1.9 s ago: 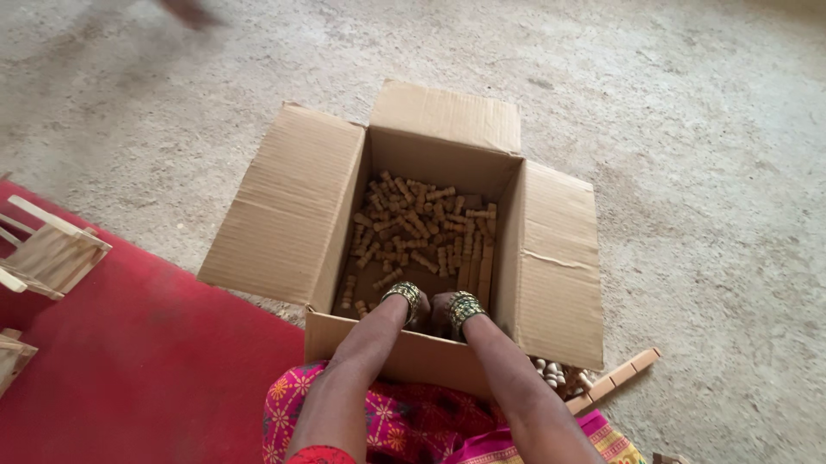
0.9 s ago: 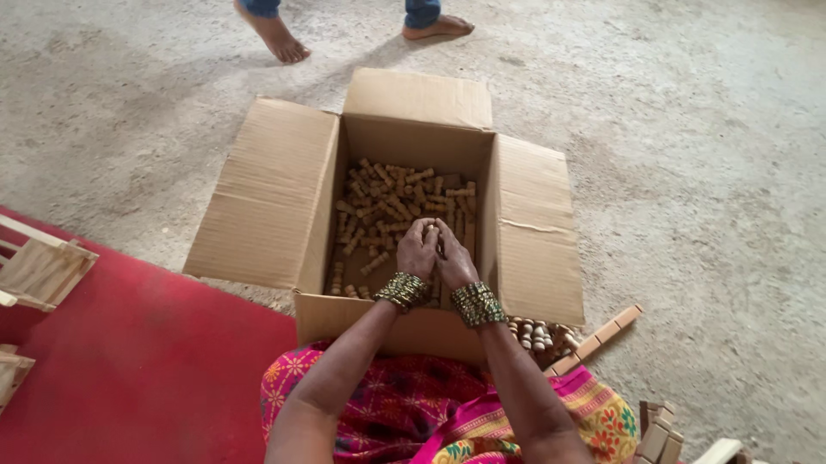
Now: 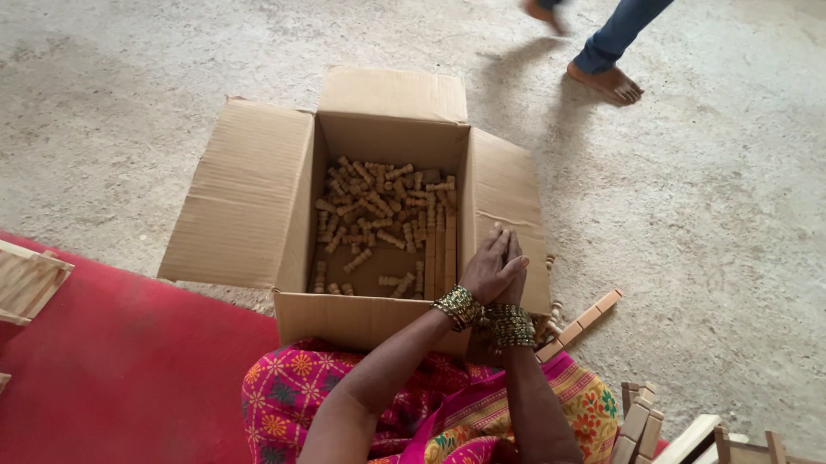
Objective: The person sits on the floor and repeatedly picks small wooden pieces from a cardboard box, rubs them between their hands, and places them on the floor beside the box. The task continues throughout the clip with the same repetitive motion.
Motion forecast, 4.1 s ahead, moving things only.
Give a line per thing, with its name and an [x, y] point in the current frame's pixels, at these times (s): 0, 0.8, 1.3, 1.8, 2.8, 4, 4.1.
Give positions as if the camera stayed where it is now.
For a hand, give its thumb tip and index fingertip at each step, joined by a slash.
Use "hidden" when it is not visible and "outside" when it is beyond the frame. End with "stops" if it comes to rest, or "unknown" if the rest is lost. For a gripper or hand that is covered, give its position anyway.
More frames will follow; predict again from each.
bunch of small wooden spindles: [503, 235] [523, 246] [533, 252] hidden hidden hidden hidden
bunch of small wooden spindles: hidden hidden hidden hidden hidden [412, 241] [425, 229]
left hand: [525, 262]/[505, 229] [533, 286]/[521, 247] [538, 287]/[528, 251] [415, 238]/[407, 225] [400, 295]/[394, 290] [415, 236]/[416, 233] [419, 230]/[419, 227]
right hand: [503, 246]/[514, 226] [540, 248]/[527, 225] [530, 268]/[543, 247] [564, 282]/[558, 268] [415, 308]/[421, 302] [414, 242]/[409, 233] [429, 231]/[426, 220]

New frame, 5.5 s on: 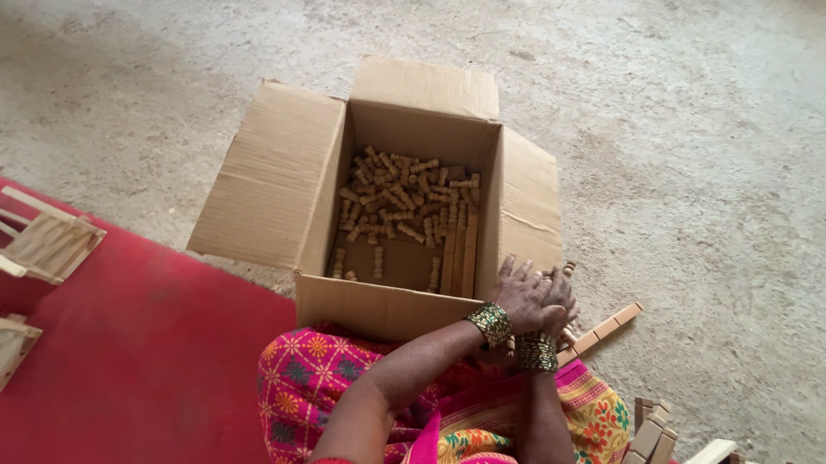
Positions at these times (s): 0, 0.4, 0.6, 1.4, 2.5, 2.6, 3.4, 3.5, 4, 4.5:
bunch of small wooden spindles: [550, 276] [572, 287] [591, 301] hidden hidden hidden hidden hidden hidden hidden
bunch of small wooden spindles: hidden hidden hidden hidden hidden [412, 266] [567, 296] [576, 326] hidden hidden
left hand: [564, 309]/[550, 275] [541, 291]/[537, 270] [488, 246]/[483, 235] [395, 277]/[394, 268] [410, 285]/[406, 286] [416, 272]/[410, 270] [577, 345]/[572, 310] [581, 381]/[576, 327] [574, 380]/[567, 328] [558, 387]/[559, 331]
right hand: [544, 277]/[559, 266] [574, 306]/[584, 290] [587, 310]/[591, 291] [416, 261]/[417, 251] [414, 288]/[417, 279] [411, 276]/[412, 263] [556, 322]/[553, 305] [572, 347]/[563, 322] [581, 354]/[573, 320] [560, 312]/[562, 298]

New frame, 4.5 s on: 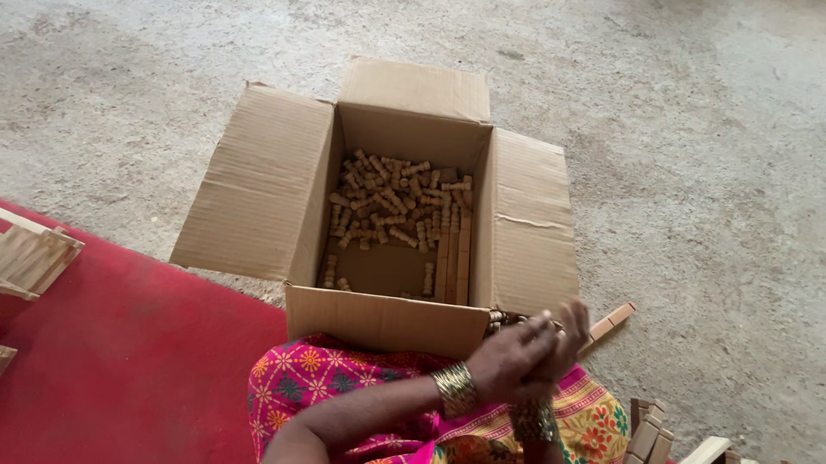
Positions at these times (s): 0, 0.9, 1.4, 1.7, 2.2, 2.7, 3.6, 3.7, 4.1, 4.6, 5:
bunch of small wooden spindles: hidden hidden hidden hidden [414, 264] [479, 221] [538, 253] [543, 254] [559, 267] hidden hidden
left hand: [555, 391]/[555, 334] [407, 292]/[405, 291] [402, 298]/[401, 297] [404, 300]/[404, 299] [413, 275]/[411, 271] [480, 229]/[478, 218] [558, 288]/[546, 254] [558, 287]/[546, 255] [552, 305]/[546, 280] [520, 266]/[515, 246] [397, 269]/[391, 254]
right hand: [556, 317]/[558, 302] [415, 280]/[416, 279] [416, 300]/[420, 296] [419, 305]/[418, 299] [414, 279]/[415, 275] [476, 233]/[482, 213] [536, 271]/[545, 254] [535, 266]/[548, 252] [557, 277]/[565, 265] [565, 261]/[572, 246] [420, 235]/[417, 222]

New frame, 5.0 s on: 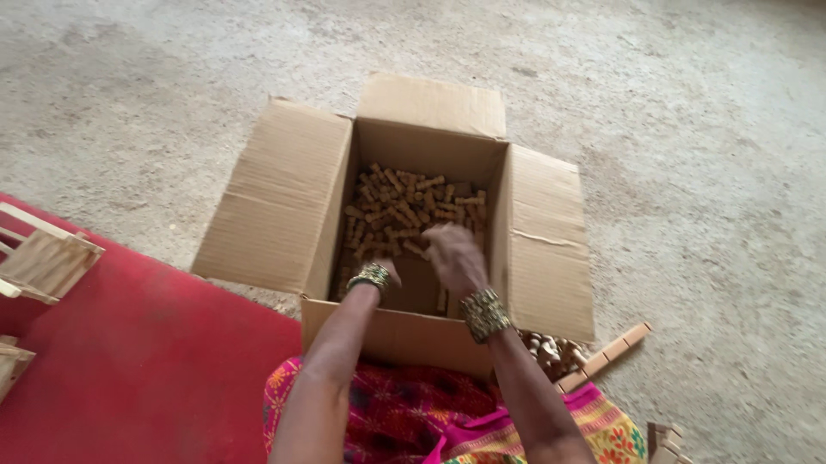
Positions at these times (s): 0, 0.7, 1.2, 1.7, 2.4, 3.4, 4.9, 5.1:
left hand: [407, 282]/[402, 266] [408, 313]/[407, 303] [408, 309]/[408, 300] [419, 301]/[425, 290] [412, 301]/[413, 299] [544, 283]/[518, 240] [448, 259]/[441, 244] [428, 302]/[420, 285]
right hand: [432, 249]/[429, 236] [428, 306]/[435, 307] [430, 317]/[432, 314] [428, 312]/[428, 308] [413, 286]/[428, 278] [539, 270]/[522, 251] [496, 241]/[500, 228] [417, 256]/[416, 241]

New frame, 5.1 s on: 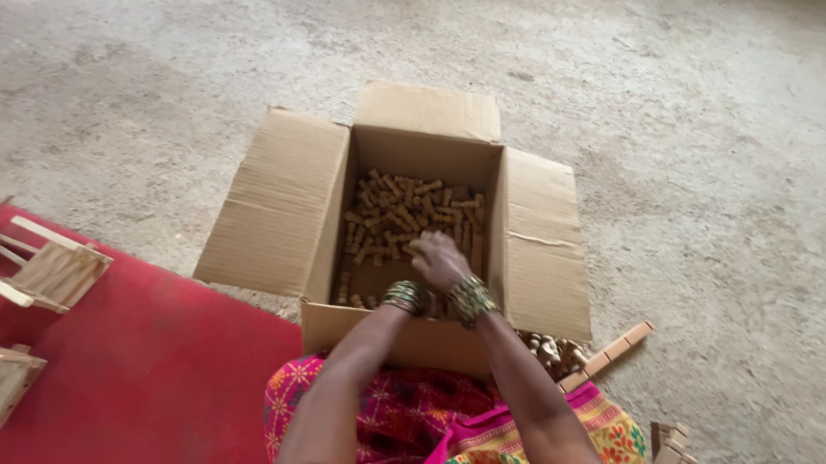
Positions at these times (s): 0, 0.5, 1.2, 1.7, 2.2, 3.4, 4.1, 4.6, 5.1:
bunch of small wooden spindles: hidden hidden hidden hidden hidden [429, 275] [434, 230] [525, 246] [528, 262]
left hand: [430, 306]/[422, 290] [431, 313]/[424, 303] [429, 315]/[423, 310] [430, 312]/[425, 310] [427, 310]/[423, 313] [430, 287]/[430, 282] [441, 229]/[434, 222] [546, 265]/[522, 224] [555, 296]/[543, 265]
right hand: [418, 260]/[416, 246] [428, 317]/[431, 314] [434, 316]/[439, 319] [433, 292]/[430, 289] [431, 293]/[429, 289] [427, 289]/[426, 284] [429, 242]/[431, 227] [527, 251]/[522, 230] [554, 286]/[536, 265]

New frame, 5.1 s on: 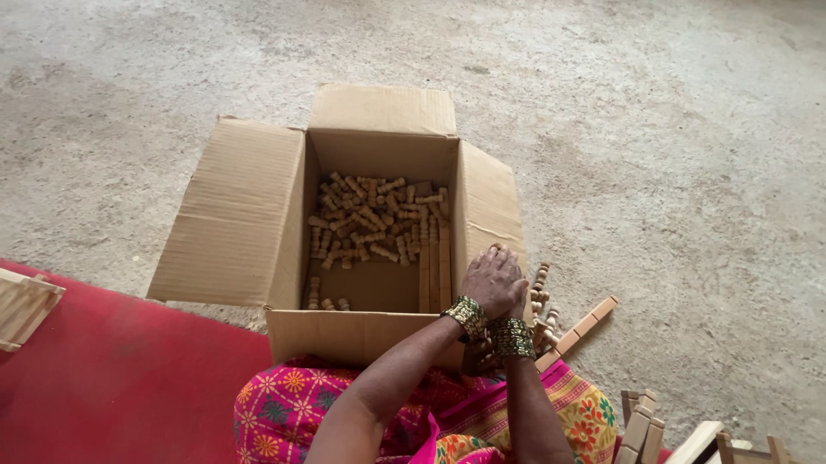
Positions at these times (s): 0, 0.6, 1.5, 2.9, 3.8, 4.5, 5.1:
bunch of small wooden spindles: [498, 250] [531, 270] hidden hidden hidden hidden hidden
bunch of small wooden spindles: hidden hidden hidden hidden [396, 256] [413, 280] [410, 278]
left hand: [526, 281]/[513, 252] [536, 303]/[518, 269] [400, 277]/[391, 260] [399, 320]/[398, 313] [398, 263]/[396, 254] [420, 283]/[409, 277] [406, 277]/[410, 272]
right hand: [524, 271]/[506, 252] [529, 285]/[540, 272] [407, 233]/[403, 221] [415, 322]/[420, 323] [403, 257]/[398, 251] [413, 291]/[409, 276] [409, 288]/[406, 273]

